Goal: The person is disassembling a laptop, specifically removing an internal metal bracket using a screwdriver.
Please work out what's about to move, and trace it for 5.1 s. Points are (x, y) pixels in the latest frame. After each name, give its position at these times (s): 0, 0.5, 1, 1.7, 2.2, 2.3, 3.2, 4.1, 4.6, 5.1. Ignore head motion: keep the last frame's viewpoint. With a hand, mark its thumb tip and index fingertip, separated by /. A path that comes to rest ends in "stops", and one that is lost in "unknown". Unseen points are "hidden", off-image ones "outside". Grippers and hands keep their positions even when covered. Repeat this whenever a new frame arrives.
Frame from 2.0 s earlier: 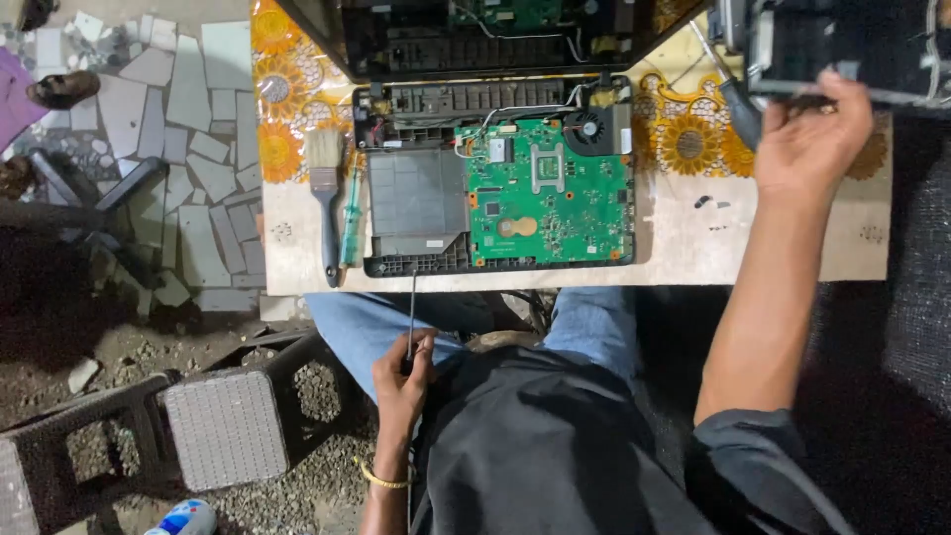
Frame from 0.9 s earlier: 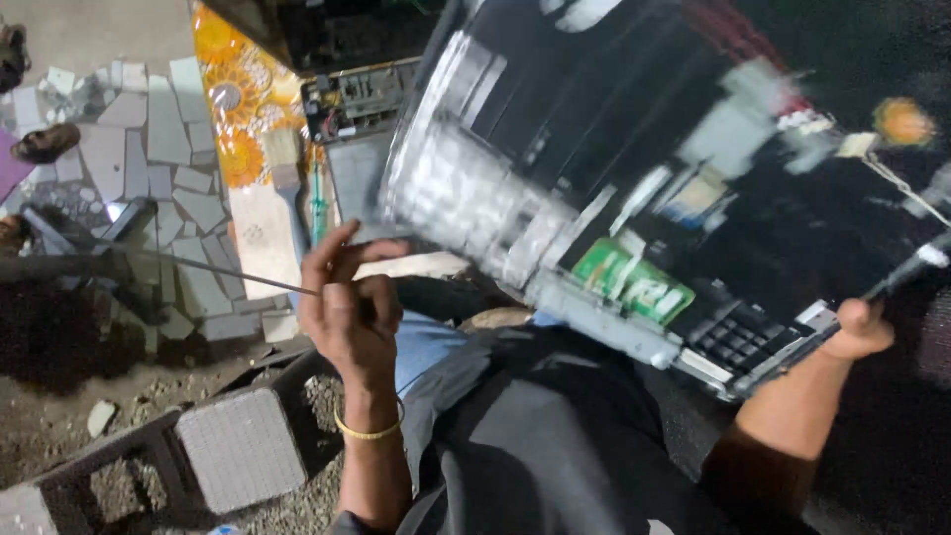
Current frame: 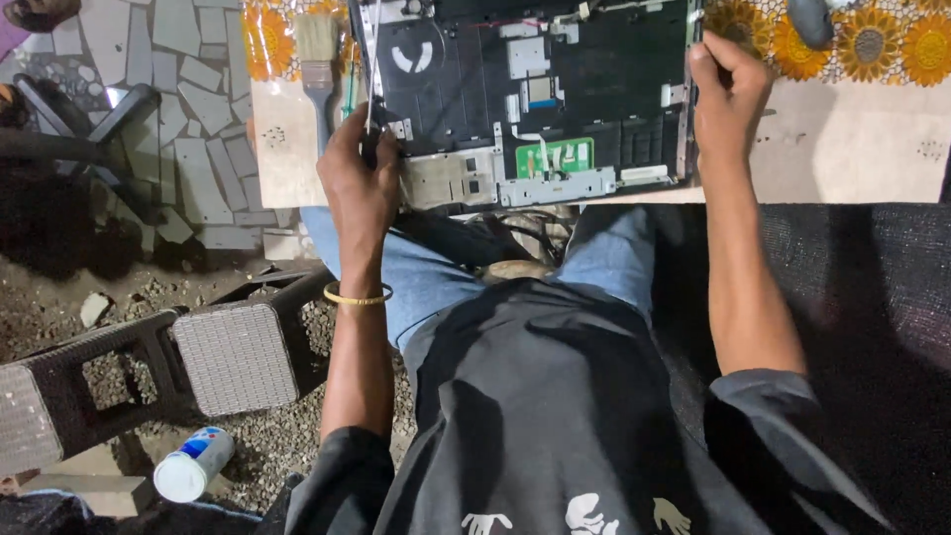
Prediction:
black laptop palmrest cover: (530, 89) (528, 62) stops
long screwdriver with black and blue handle: (371, 89) (359, 114) (458, 257) (457, 266) (453, 265) (450, 265) (461, 260) (460, 273) (456, 265) (454, 262)
silver metal touchpad button bracket: (556, 187) (551, 132) stops
left hand: (385, 140)/(366, 105) (380, 164)/(371, 143) (436, 299)/(447, 262) (444, 304)/(447, 273) (436, 302)/(440, 275) (434, 304)/(437, 276) (446, 297)/(450, 270) (443, 309)/(452, 283) (448, 296)/(448, 273) (453, 284)/(451, 269)
right hand: (694, 55)/(698, 31) (713, 69)/(718, 47) (651, 134)/(649, 129) (582, 163)/(587, 146) (589, 174)/(586, 146) stops

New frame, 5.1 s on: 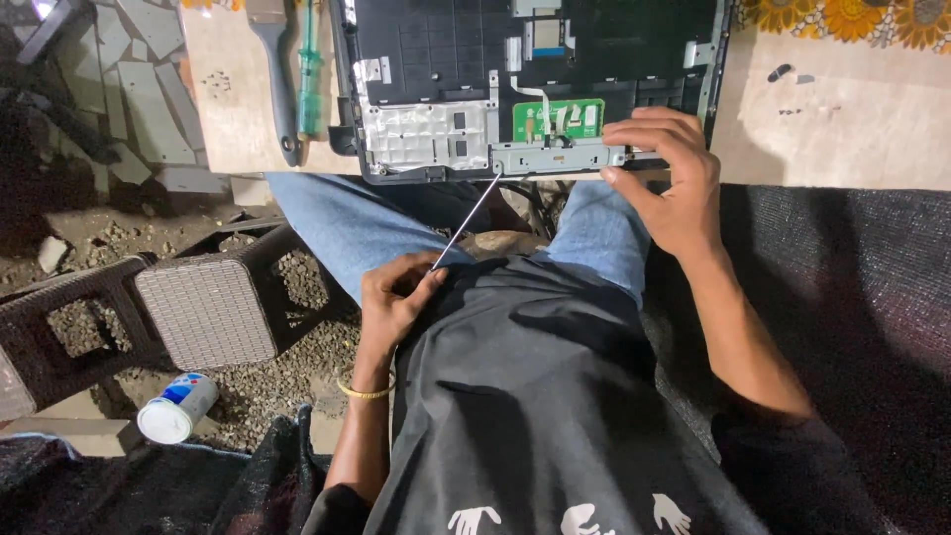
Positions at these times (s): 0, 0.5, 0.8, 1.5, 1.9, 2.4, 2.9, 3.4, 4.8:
long screwdriver with black and blue handle: (446, 250) (420, 254) (380, 253) (646, 109) (770, 40) (795, 57) (846, 132) (839, 189) (672, 176)
left hand: (445, 273)/(443, 257) (403, 299)/(406, 262) (359, 293)/(356, 274) (656, 130)/(671, 71) (760, 73)/(801, 3) (769, 99)/(821, 7) (789, 152)/(925, 62) (795, 205)/(883, 196) outside/(902, 228)
right hand: (600, 161)/(604, 135) (597, 165)/(603, 132) (594, 163)/(604, 136) (595, 198)/(595, 160) (652, 135)/(666, 135) (676, 124)/(687, 154) (686, 121)/(712, 135) (768, 168)/(804, 111) (691, 188)/(740, 146)

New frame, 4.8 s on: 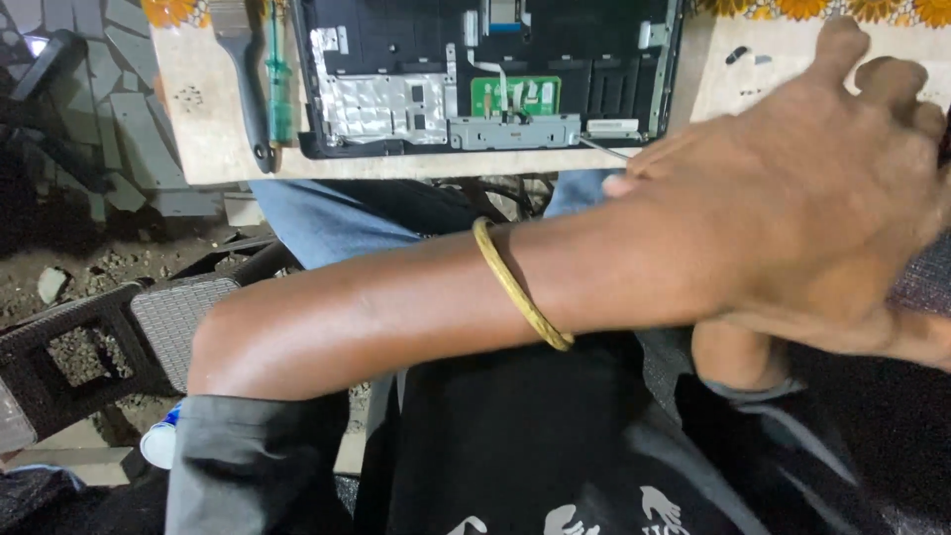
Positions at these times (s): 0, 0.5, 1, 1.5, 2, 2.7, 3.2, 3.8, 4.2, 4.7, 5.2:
long screwdriver with black and blue handle: (632, 159) (671, 149) (752, 128) (696, 125) (674, 122) (666, 128) (613, 64) (446, 67) (316, 94) (424, 263) (442, 261)
left hand: outside/(857, 192) (804, 171)/(804, 156) (764, 133)/(768, 77) (727, 142)/(734, 46) (653, 153)/(684, 79) (660, 143)/(673, 97) (646, 86)/outside (463, 54)/(455, 40) (273, 92)/(252, 64) (403, 323)/(389, 302) (431, 308)/(430, 300)
right hand: (658, 173)/(703, 129) (679, 175)/(742, 67) (702, 209)/(757, 56) (689, 202)/(736, 97) (656, 170)/(662, 141) (633, 149)/(661, 154) (619, 144)/(634, 100) (715, 129)/(726, 110) (712, 142)/(731, 111) (745, 88)/(754, 79) (523, 170)/(517, 137)

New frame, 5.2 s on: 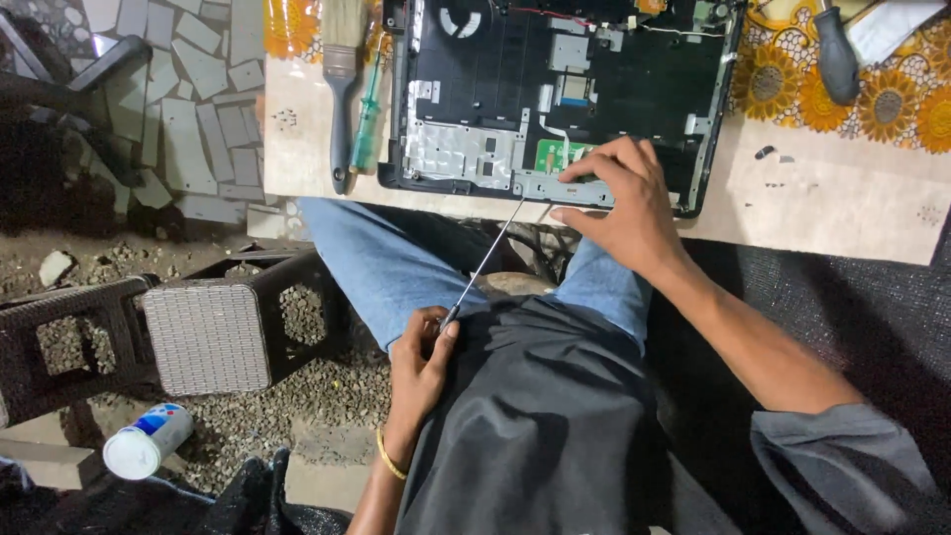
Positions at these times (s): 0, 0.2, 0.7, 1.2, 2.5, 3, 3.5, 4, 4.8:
long screwdriver with black and blue handle: (471, 282) (474, 280) (469, 278) (462, 277) (467, 266) (472, 269) (479, 262) (496, 255) (472, 236)
silver metal touchpad button bracket: (569, 190) (569, 190) (569, 190) (569, 190) (569, 190) (569, 190) (581, 179) (590, 160) (636, 103)
left hand: (455, 326)/(453, 318) (456, 319)/(455, 310) (454, 311)/(454, 303) (451, 320)/(447, 306) (459, 293)/(459, 294) (468, 292)/(469, 294) (478, 278)/(475, 264) (493, 284)/(488, 269) (467, 273)/(458, 261)
right hand: (564, 209)/(566, 180) (574, 204)/(580, 176) (575, 207)/(586, 183) (576, 203)/(590, 173) (629, 200)/(637, 168) (621, 197)/(628, 177) (628, 187)/(631, 169) (644, 156)/(640, 157) (696, 127)/(694, 120)

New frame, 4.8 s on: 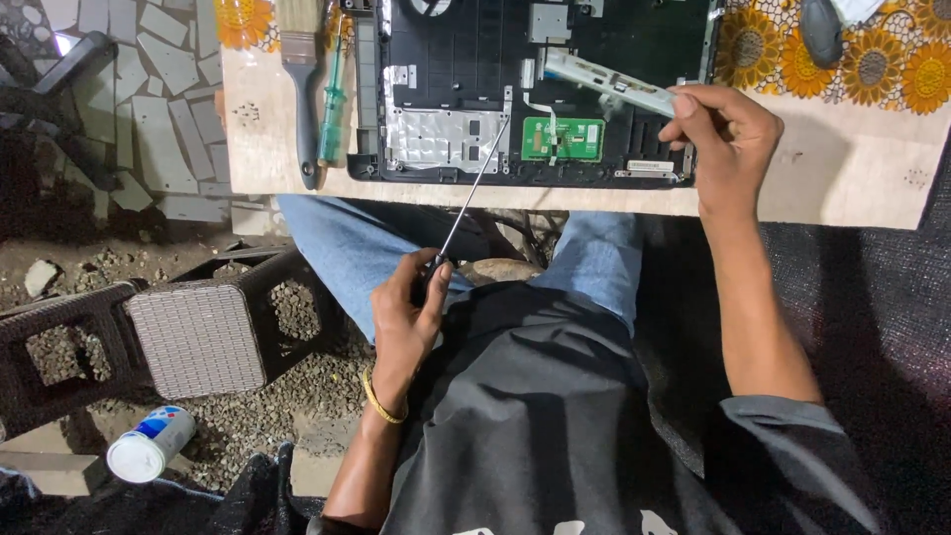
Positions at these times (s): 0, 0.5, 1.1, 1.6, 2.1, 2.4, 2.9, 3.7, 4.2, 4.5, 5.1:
silver metal touchpad button bracket: (614, 83) (623, 110) (623, 72) (606, 80) (601, 82) (601, 82) (601, 82) (601, 82) (601, 82) (601, 82) (618, 101)
left hand: (450, 269)/(441, 257) (453, 268)/(445, 256) (452, 268)/(445, 256) (449, 270)/(442, 259) (445, 265)/(446, 260) (446, 266)/(446, 263) (446, 267)/(446, 264) (446, 267)/(443, 261) (444, 263)/(446, 263) (450, 269)/(447, 267) (452, 272)/(451, 274)
right hand: (677, 105)/(675, 97) (684, 123)/(694, 100) (686, 99)/(693, 73) (649, 117)/(654, 104) (581, 149)/(579, 137) (579, 147)/(578, 140) (580, 151)/(582, 133) (565, 129)/(572, 128) (615, 166)/(621, 162) (641, 149)/(655, 133) (635, 113)/(649, 109)

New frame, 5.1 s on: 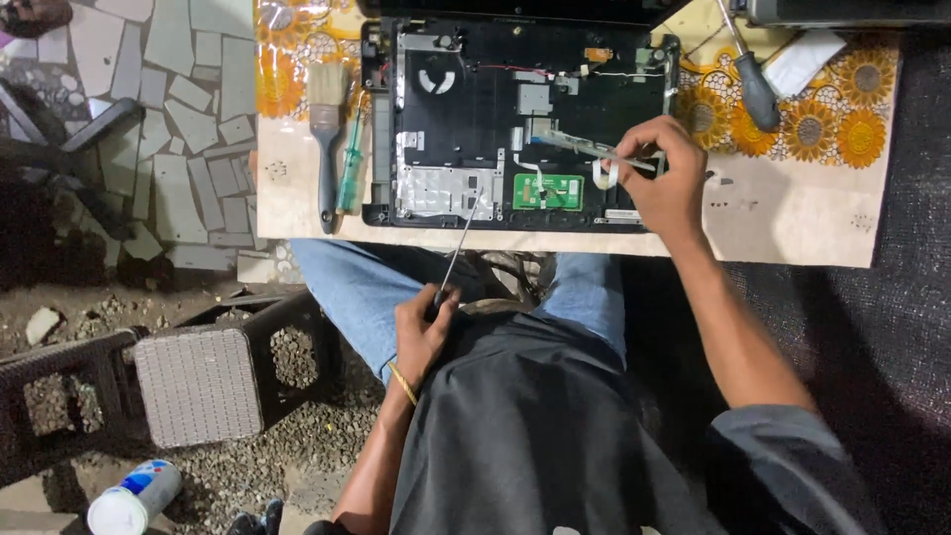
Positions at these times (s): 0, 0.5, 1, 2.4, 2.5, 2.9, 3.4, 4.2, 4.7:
long screwdriver with black and blue handle: (453, 260) (459, 162) (459, 167) (448, 159) (462, 155) (483, 166) (473, 179) (470, 182) (528, 203)
silver metal touchpad button bracket: (597, 150) (589, 189) (577, 222) (546, 210) (545, 201) (559, 201) (552, 218) (550, 225) (575, 270)
left hand: (456, 299)/(456, 301) (504, 228)/(499, 202) (510, 225)/(499, 202) (473, 205)/(482, 219) (486, 204)/(492, 209) (500, 227)/(500, 194) (494, 232)/(490, 204) (492, 232)/(490, 206) (539, 259)/(533, 250)
right hand: (612, 161)/(623, 157) (608, 184)/(620, 210) (593, 216)/(618, 212) (610, 207)/(600, 224) (611, 206)/(596, 210) (608, 212)/(614, 184) (595, 233)/(602, 205) (583, 247)/(596, 213) (575, 232)/(575, 215)

